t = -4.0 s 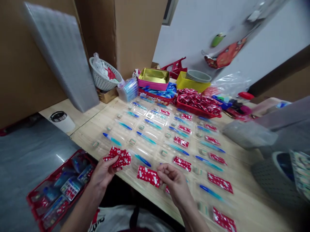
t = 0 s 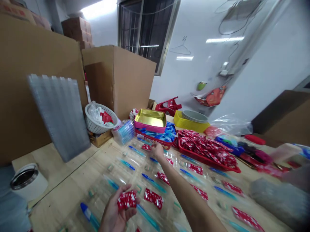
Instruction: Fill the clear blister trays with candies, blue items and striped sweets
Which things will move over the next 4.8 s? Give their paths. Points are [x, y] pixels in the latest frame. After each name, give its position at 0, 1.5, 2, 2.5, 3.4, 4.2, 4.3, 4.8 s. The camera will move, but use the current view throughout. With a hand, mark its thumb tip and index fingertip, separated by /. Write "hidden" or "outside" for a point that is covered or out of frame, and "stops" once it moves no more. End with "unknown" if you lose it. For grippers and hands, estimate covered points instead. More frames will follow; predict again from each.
small bunch of red candy packets: hidden hidden [186, 142] [180, 162] outside outside outside outside
red candy packet: hidden hidden hidden hidden hidden outside [101, 216] [99, 209]
right hand: [150, 145]/[151, 144] [168, 150]/[167, 148] [185, 141]/[187, 142] [188, 159]/[189, 163] [126, 178]/[124, 177] [107, 228]/[110, 231] [108, 215]/[110, 220] [106, 219]/[108, 227]

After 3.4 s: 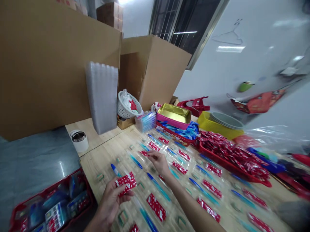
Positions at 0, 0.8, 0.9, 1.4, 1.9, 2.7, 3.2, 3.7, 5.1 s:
small bunch of red candy packets: [126, 182] [120, 192] [111, 189] [99, 185] [109, 194] hidden hidden [113, 197] [113, 197]
red candy packet: hidden [131, 183] [132, 174] [127, 171] [133, 175] stops
left hand: [129, 183]/[126, 180] [120, 189]/[117, 186] [109, 186]/[107, 181] [96, 181]/[97, 175] [103, 185]/[108, 184] unknown
right hand: [148, 156]/[147, 156] [137, 181]/[137, 185] [137, 175]/[137, 179] [131, 179]/[132, 185] [140, 183]/[137, 187] outside unknown

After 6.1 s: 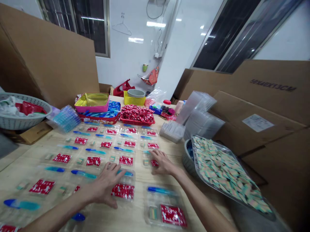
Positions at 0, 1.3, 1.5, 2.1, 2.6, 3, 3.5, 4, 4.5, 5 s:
red candy packet: [152, 133] [152, 133] [152, 133] [152, 133] [151, 133] [150, 136] [157, 151] [157, 160] [160, 162] [160, 162]
red candy packet: [131, 130] [131, 130] [131, 130] [131, 130] [134, 131] [134, 134] [133, 150] [132, 156] [131, 156] hidden
red candy packet: [130, 144] [130, 144] [131, 145] [134, 155] [133, 158] [133, 158] [133, 158] hidden hidden hidden
red candy packet: [153, 146] [153, 146] [153, 146] [155, 159] [160, 163] [160, 163] [160, 163] hidden hidden hidden
red candy packet: [123, 191] [122, 195] [122, 195] [122, 195] [122, 195] [122, 195] [122, 195] [122, 195] [125, 197] [130, 156]
clear blister tray: [119, 185] [118, 190] [118, 190] [118, 190] [118, 190] [118, 190] [118, 190] [118, 190] [122, 189] [128, 150]
clear blister tray: [150, 143] [150, 143] [149, 143] [151, 156] [156, 161] [156, 161] [156, 161] hidden hidden hidden
clear blister tray: [126, 141] [126, 141] [128, 142] [130, 152] [128, 157] [128, 157] [128, 157] hidden hidden hidden
clear blister tray: [149, 131] [149, 131] [149, 131] [149, 131] [148, 130] [147, 133] [154, 146] [152, 156] [156, 159] [156, 159]
clear blister tray: [128, 129] [128, 129] [128, 129] [128, 129] [131, 128] [132, 131] [130, 146] [129, 152] [127, 153] hidden
left hand: [117, 213]/[127, 173] [122, 168]/[133, 148] [126, 151]/[134, 136] [132, 155]/[137, 139] [131, 136]/[134, 125] [132, 137]/[134, 127] [130, 155]/[136, 138] [128, 158]/[126, 141] [107, 187]/[111, 175] [119, 148]/[122, 141]
right hand: [154, 174]/[149, 152] [159, 168]/[152, 144] [154, 152]/[150, 133] [154, 164]/[149, 143] [150, 138]/[149, 125] [150, 141]/[148, 127] [157, 159]/[151, 138] [151, 166]/[151, 147] [136, 190]/[134, 172] [139, 154]/[140, 144]

